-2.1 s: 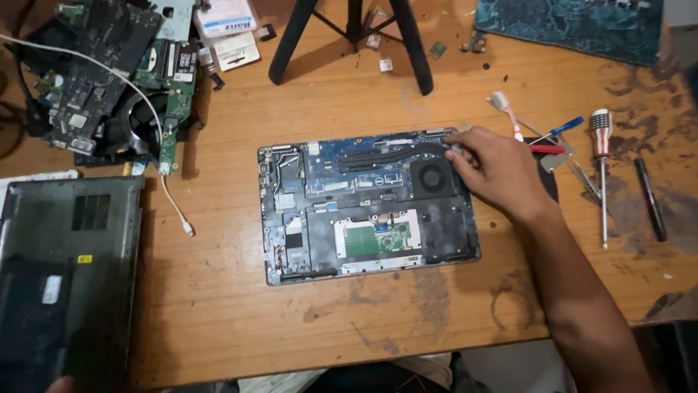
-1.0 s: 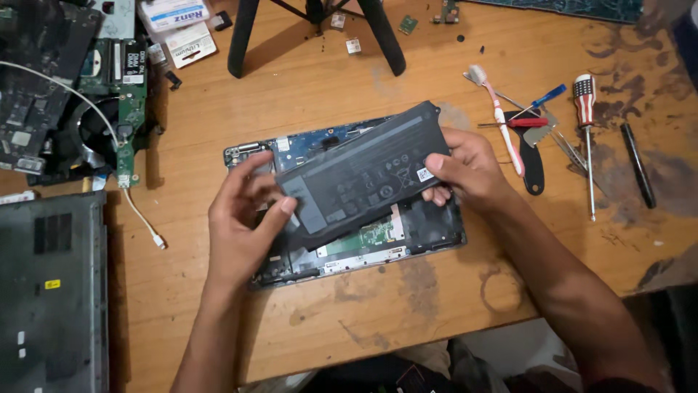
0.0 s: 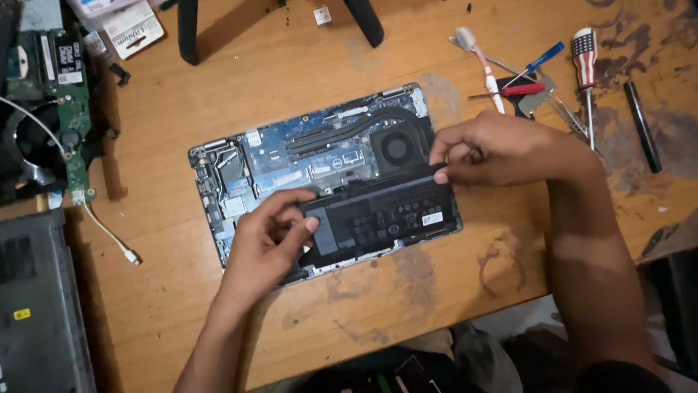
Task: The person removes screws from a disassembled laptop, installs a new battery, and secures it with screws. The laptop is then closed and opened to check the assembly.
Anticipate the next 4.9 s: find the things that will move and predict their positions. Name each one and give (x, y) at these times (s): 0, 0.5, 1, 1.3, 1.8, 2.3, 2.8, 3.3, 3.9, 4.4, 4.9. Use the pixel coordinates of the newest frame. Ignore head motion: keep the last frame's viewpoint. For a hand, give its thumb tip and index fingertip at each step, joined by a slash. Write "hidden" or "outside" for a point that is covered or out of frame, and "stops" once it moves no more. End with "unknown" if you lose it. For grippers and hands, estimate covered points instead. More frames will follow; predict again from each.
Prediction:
black laptop battery: (378, 216) (376, 215) (376, 215) (373, 217) (375, 218) (376, 218) (382, 228) (377, 230) (374, 219) stops
left hand: (314, 222)/(312, 198) (317, 222)/(312, 188) (319, 224)/(311, 191) (320, 239)/(311, 196) (324, 242)/(315, 197) (326, 246)/(313, 197) (334, 246)/(332, 210) (339, 281)/(336, 210) (323, 241)/(317, 194) (326, 242)/(321, 206) (323, 243)/(317, 212)
right hand: (438, 182)/(444, 174) (431, 182)/(430, 165) (432, 186)/(429, 165) (434, 193)/(436, 167) (438, 188)/(427, 169) (440, 192)/(429, 169) (435, 209)/(425, 169) (432, 254)/(420, 191) (424, 233)/(398, 173) (429, 233)/(400, 171) (425, 222)/(399, 176)

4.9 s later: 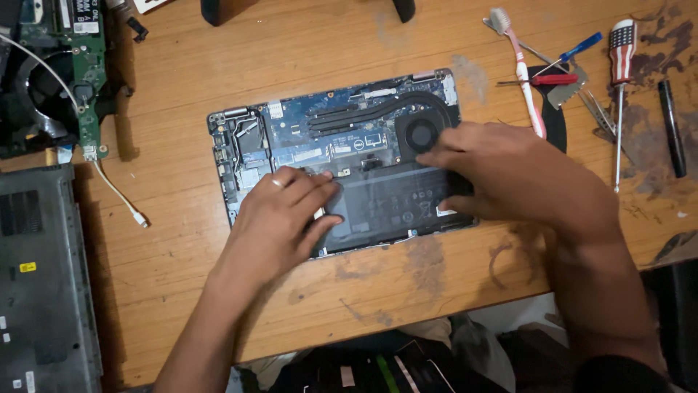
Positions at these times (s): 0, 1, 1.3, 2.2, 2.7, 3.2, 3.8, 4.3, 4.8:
stars-and-stripes screwdriver: (621, 87) (621, 87) (621, 87) (650, 76) outside outside outside outside outside
left hand: (339, 221)/(335, 188) (380, 252)/(374, 215) (378, 248)/(374, 213) (381, 251)/(365, 206) (382, 251)/(364, 206) (396, 253)/(376, 213) (498, 205)/(495, 201) (507, 210)/(504, 207) (504, 194)/(508, 196)
right hand: (445, 207)/(423, 158) (590, 59)/(602, 63) (573, 75)/(583, 76) (648, 86)/(658, 91) outside outside outside outside outside

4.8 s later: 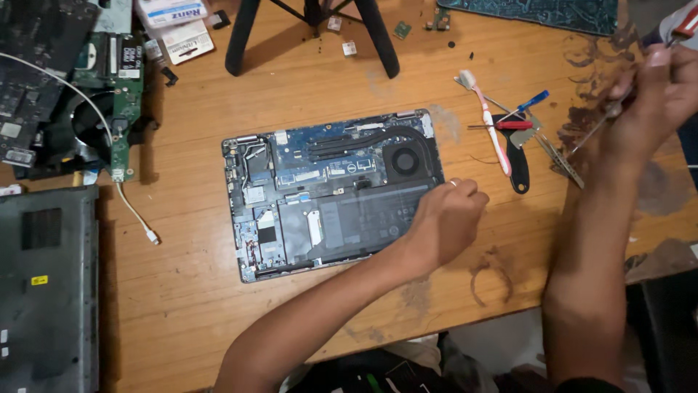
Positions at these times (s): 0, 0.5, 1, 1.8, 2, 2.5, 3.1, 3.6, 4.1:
stars-and-stripes screwdriver: (661, 49) (690, 45) (687, 42) (697, 43) (651, 57) (483, 133) (499, 126) (494, 126) (437, 123)
left hand: (472, 213)/(476, 214) (474, 217)/(478, 216) (483, 220)/(481, 223) (502, 203)/(501, 194) (446, 181)/(448, 171) (347, 152)/(353, 152) (364, 153)/(371, 156) (366, 155)/(377, 161) (301, 135)/(306, 135)
right hand: (656, 57)/(649, 68) (673, 60)/(667, 72) (670, 55)/(655, 75) (680, 63)/(663, 60) (608, 78)/(618, 60) (436, 143)/(440, 135) (448, 138)/(458, 131) (449, 145)/(456, 134) (401, 149)/(404, 148)

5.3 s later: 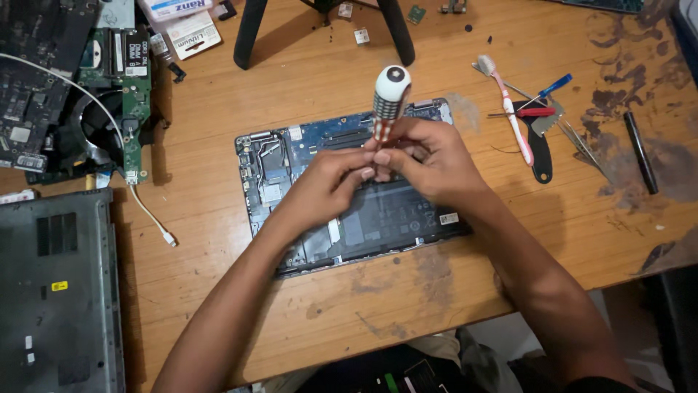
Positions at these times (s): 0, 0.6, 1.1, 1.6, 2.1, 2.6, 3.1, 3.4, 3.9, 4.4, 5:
stars-and-stripes screwdriver: (382, 129) (389, 142) (386, 149) (393, 151) (627, 125) (640, 146) (526, 83) (515, 101) (504, 119) (507, 134) (541, 114)
left hand: (376, 177)/(380, 161) (376, 172)/(377, 164) (366, 174)/(369, 171) (373, 176)/(373, 169) (378, 174)/(383, 160) (380, 177)/(385, 163) (387, 187)/(387, 156) (381, 177)/(380, 150) (370, 163)/(375, 156) (367, 162)/(371, 156) (365, 159)/(369, 139)
right hand: (379, 159)/(377, 141) (373, 165)/(377, 149) (368, 166)/(381, 158) (373, 169)/(380, 164) (587, 139)/(566, 159) (598, 155)/(580, 174) (492, 106)/(474, 114) (476, 120)/(458, 125) (462, 134)/(449, 136) (459, 142)/(451, 142) (495, 124)/(486, 135)

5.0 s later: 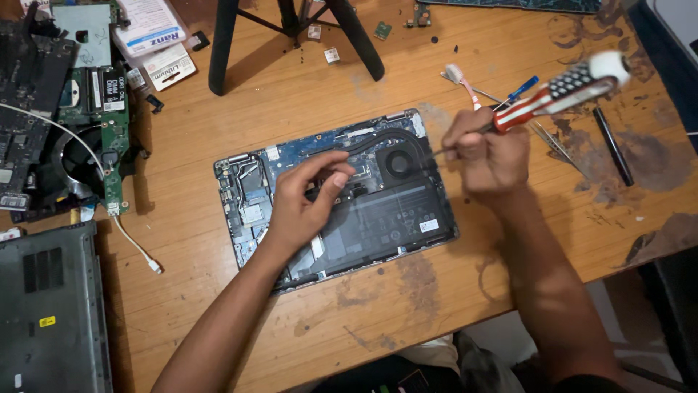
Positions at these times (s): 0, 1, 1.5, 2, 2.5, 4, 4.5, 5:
stars-and-stripes screwdriver: (499, 122) (485, 131) (496, 130) (487, 134) (485, 139) (493, 151) (496, 142) (494, 141)
left hand: (343, 176)/(345, 156) (347, 180)/(346, 157) (346, 180)/(346, 158) (348, 180)/(347, 158) (395, 182)/(392, 168) (462, 174)/(464, 163) (463, 176)/(473, 161) (459, 166)/(471, 162)
right hand: (457, 135)/(453, 145) (461, 148)/(464, 156) (475, 150)/(473, 157) (459, 158)/(463, 157) (441, 161)/(492, 164) (471, 172)/(484, 160) (479, 166)/(500, 142) (488, 166)/(481, 140)

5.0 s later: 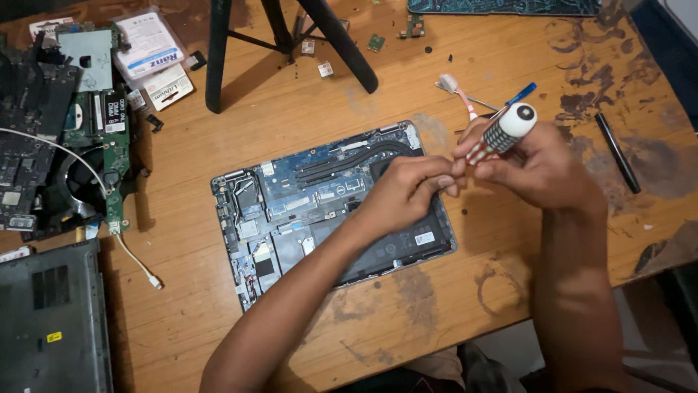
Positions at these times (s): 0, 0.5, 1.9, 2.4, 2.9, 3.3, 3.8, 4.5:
stars-and-stripes screwdriver: (480, 152) (475, 155) (493, 143) (545, 84) (499, 103) (493, 108) (494, 117) (526, 121)
left hand: (449, 176)/(461, 172) (452, 179)/(458, 176) (357, 117)/(369, 110) (371, 119)/(377, 117) (421, 198)/(441, 191) (443, 201)/(442, 192) (458, 198)/(440, 197) (450, 191)/(438, 190)
right hand: (475, 177)/(467, 151) (476, 175)/(474, 149) (494, 156)/(481, 135) (532, 97)/(530, 89) (487, 109)/(494, 100) (480, 113)/(491, 106) (483, 122)/(498, 109) (515, 118)/(535, 110)

